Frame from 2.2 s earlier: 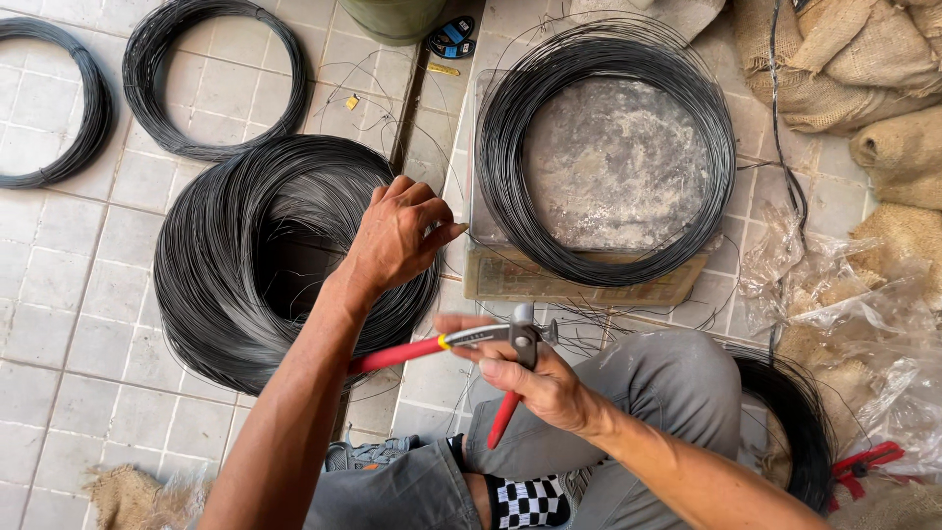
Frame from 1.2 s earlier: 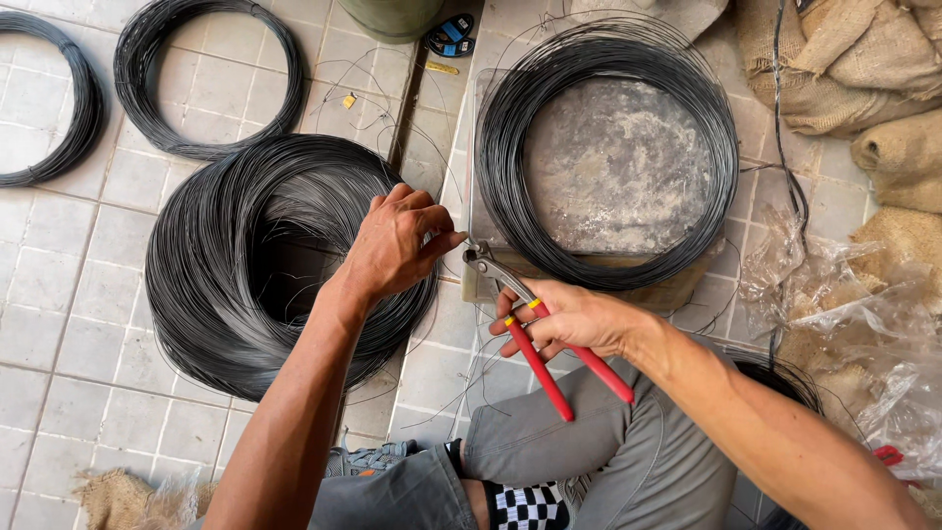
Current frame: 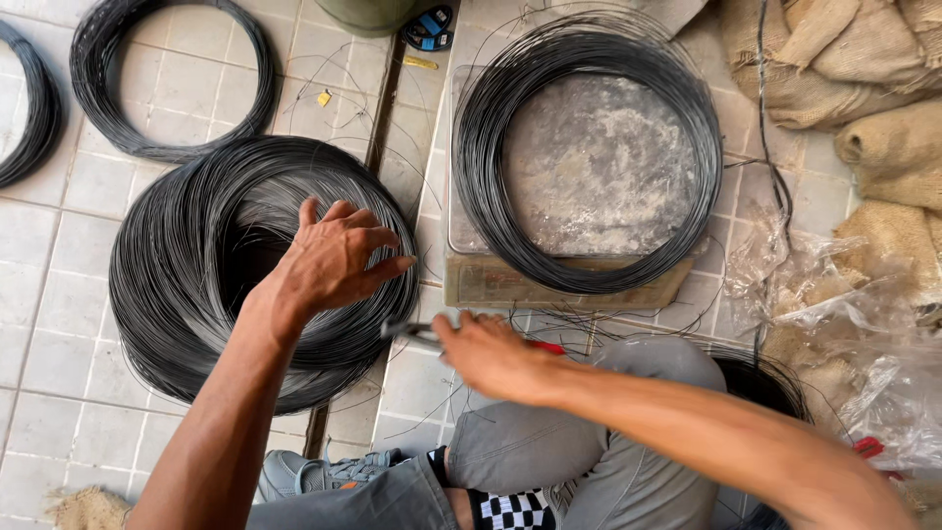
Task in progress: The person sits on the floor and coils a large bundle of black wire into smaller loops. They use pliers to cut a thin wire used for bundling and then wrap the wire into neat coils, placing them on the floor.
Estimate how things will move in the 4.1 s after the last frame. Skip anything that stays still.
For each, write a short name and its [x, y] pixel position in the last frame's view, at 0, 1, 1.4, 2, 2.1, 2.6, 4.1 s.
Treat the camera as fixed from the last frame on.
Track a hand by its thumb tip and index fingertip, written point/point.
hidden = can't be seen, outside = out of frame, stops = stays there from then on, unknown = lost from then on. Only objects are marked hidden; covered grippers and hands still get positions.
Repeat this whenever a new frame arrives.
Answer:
red-handled cutting pliers: [456, 340] [442, 388] stops
small coil of black wire: [587, 156] [590, 154] [571, 185] [314, 254] [265, 321] [259, 348] [268, 450]
left hand: [412, 263]/[397, 253] [585, 277]/[576, 275] [562, 265]/[547, 262] [305, 263]/[271, 263] [279, 316]/[240, 338] [297, 309]/[291, 367] [294, 415]/[263, 448]
right hand: [449, 361]/[446, 347] [626, 289]/[621, 253] [607, 260]/[628, 261] [367, 213]/[397, 205] [326, 262]/[356, 249] [314, 327]/[272, 271] [382, 499]/[392, 444]

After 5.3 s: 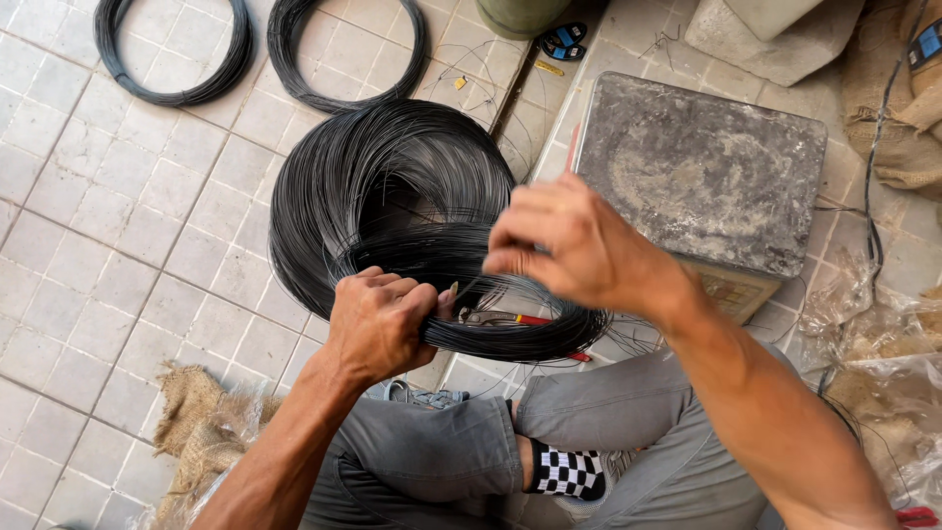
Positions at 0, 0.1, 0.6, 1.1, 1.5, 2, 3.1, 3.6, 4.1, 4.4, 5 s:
small coil of black wire: [478, 291] [480, 288] [494, 253] [490, 261] [475, 274] [496, 297] [503, 274] [504, 288] [511, 267] [516, 270] [497, 261]
left hand: [443, 296]/[420, 317] [442, 291]/[418, 312] [431, 247]/[408, 276] [431, 289]/[429, 278] [456, 289]/[443, 282] [492, 349]/[489, 296] [487, 245]/[462, 254] [508, 280]/[481, 281] [506, 236]/[458, 279] [503, 235]/[466, 254] [499, 250]/[497, 224]
right hand: [481, 270]/[504, 265] [476, 252]/[494, 256] [499, 356]/[491, 333] [480, 305]/[474, 304] [463, 278]/[497, 277] [468, 288]/[475, 293] [505, 324]/[513, 330] [481, 256]/[498, 261] [462, 344]/[484, 311] [504, 315]/[513, 306] [501, 267]/[497, 273]

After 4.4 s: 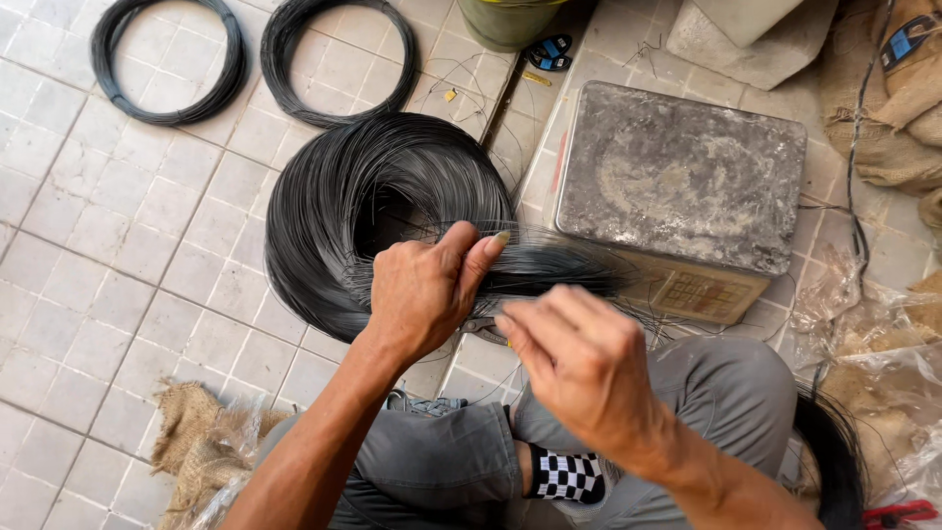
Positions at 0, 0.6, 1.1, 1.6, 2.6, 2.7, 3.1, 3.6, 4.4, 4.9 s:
small coil of black wire: [508, 274] [489, 265] [500, 283] [493, 275] [475, 264] [483, 265] [450, 290] [449, 310] [461, 254] [428, 251]
left hand: [495, 241]/[460, 260] [491, 255]/[489, 230] [508, 257]/[507, 222] [488, 245]/[489, 198] [375, 237]/[303, 163] [490, 378]/[455, 270] [467, 361]/[455, 381] [358, 244]/[399, 266] [434, 267]/[397, 281] [401, 293]/[389, 267]
right hand: [497, 317]/[506, 309] [494, 271]/[490, 277] [486, 325]/[505, 315] [472, 304]/[486, 291] [490, 281]/[526, 311] [496, 227]/[536, 274] [454, 192]/[408, 227] [493, 388]/[478, 350] [481, 266]/[465, 243] [481, 244]/[487, 228]

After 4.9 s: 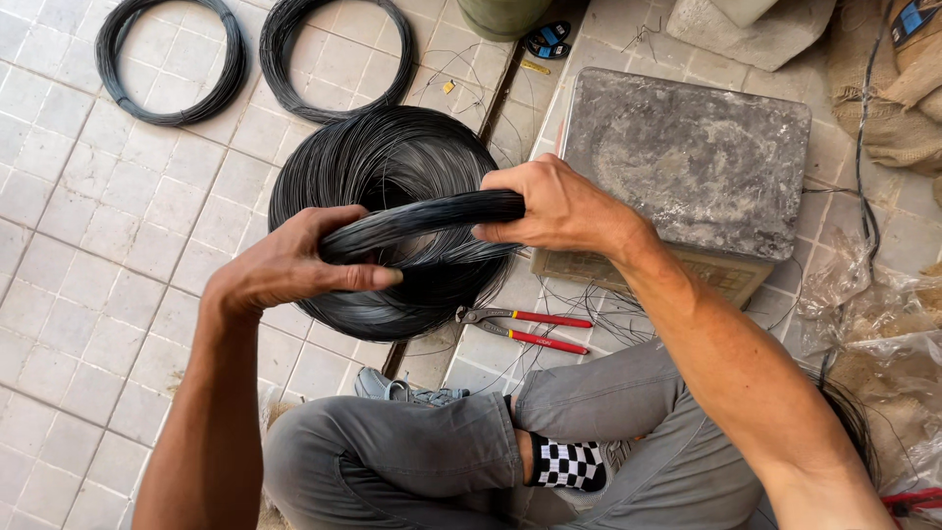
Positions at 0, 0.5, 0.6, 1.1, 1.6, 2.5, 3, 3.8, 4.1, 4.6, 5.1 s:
small coil of black wire: [422, 243] [424, 238] [422, 235] [437, 235] [431, 237] [424, 255] [420, 245] [403, 266] [390, 261] [414, 248] [420, 230]
left hand: [396, 284]/[385, 260] [383, 253]/[356, 269] [379, 250]/[354, 268] [385, 249]/[368, 260] [378, 252]/[361, 265] [371, 274]/[351, 280] [373, 265]/[348, 275] [354, 215]/[338, 253] [365, 276]/[339, 242] [412, 282]/[401, 221] [399, 274]/[260, 207]
right hand: [476, 236]/[481, 220] [523, 219]/[524, 173] [530, 209]/[529, 191] [530, 176]/[559, 220] [531, 193]/[526, 140] [496, 276]/[538, 268] [463, 259]/[467, 185] [446, 281]/[487, 287] [439, 278]/[480, 284] [445, 268]/[489, 273] [501, 252]/[549, 244]

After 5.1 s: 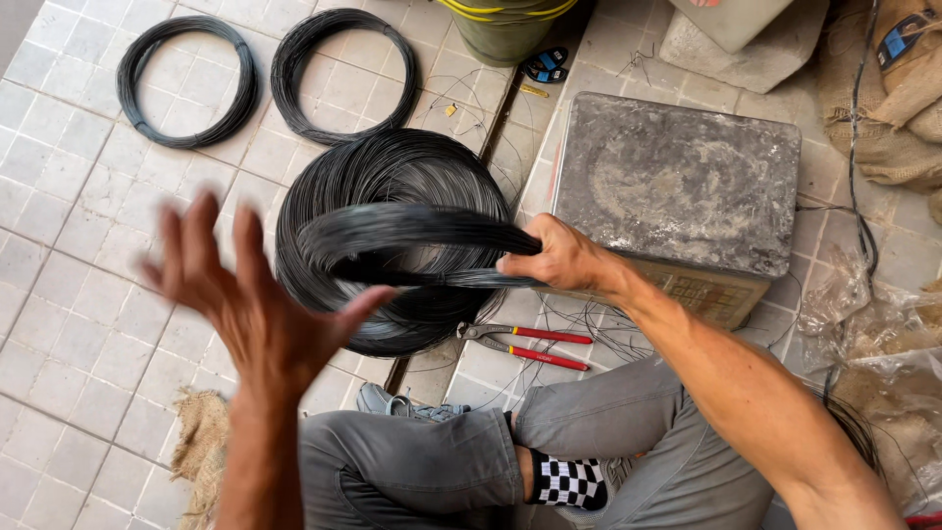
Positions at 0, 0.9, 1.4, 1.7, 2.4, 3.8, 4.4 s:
small coil of black wire: [419, 247] [400, 276] [424, 275] [421, 288] [429, 284] [423, 287] [436, 258]
left hand: [398, 290]/[265, 227] [412, 256]/[391, 318] [418, 303]/[378, 341] [404, 311]/[366, 331] [437, 308]/[374, 263] [448, 298]/[422, 343] [415, 261]/[405, 312]
right hand: [499, 268]/[545, 261] [438, 284]/[440, 263] [486, 148]/[471, 147] [447, 223]/[446, 237] [466, 227]/[457, 244] [488, 227]/[492, 221] [461, 296]/[448, 304]

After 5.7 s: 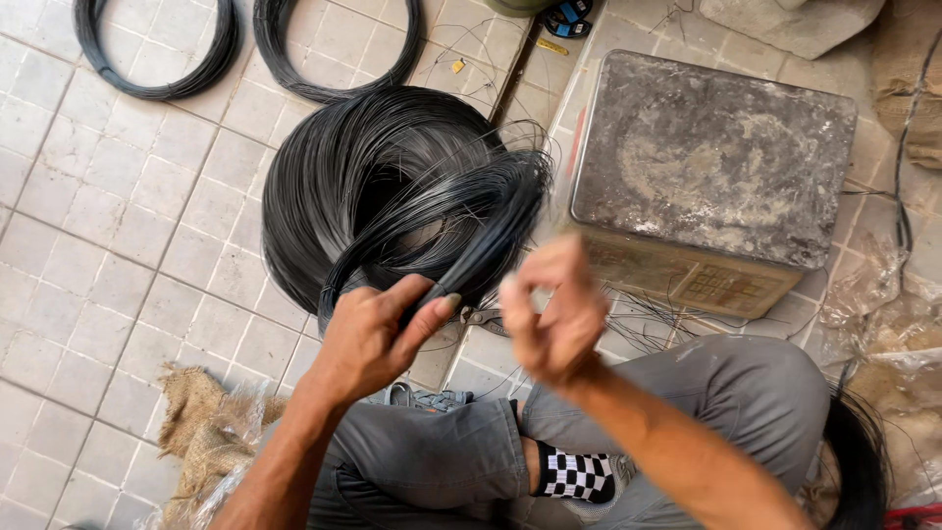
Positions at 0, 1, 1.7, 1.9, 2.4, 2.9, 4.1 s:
small coil of black wire: [437, 247] [442, 255] [446, 242] [443, 245] [453, 255] stops
left hand: [449, 309]/[441, 309] [493, 339]/[478, 288] [473, 284]/[450, 302] [471, 281]/[451, 299] [503, 322]/[460, 312] [506, 334]/[460, 317] [497, 334]/[452, 317]
right hand: [497, 268]/[506, 271] [471, 285]/[492, 283] [462, 332]/[463, 321] [493, 312]/[485, 313] [490, 279]/[501, 273] [482, 291]/[500, 307] [482, 340]/[475, 320]

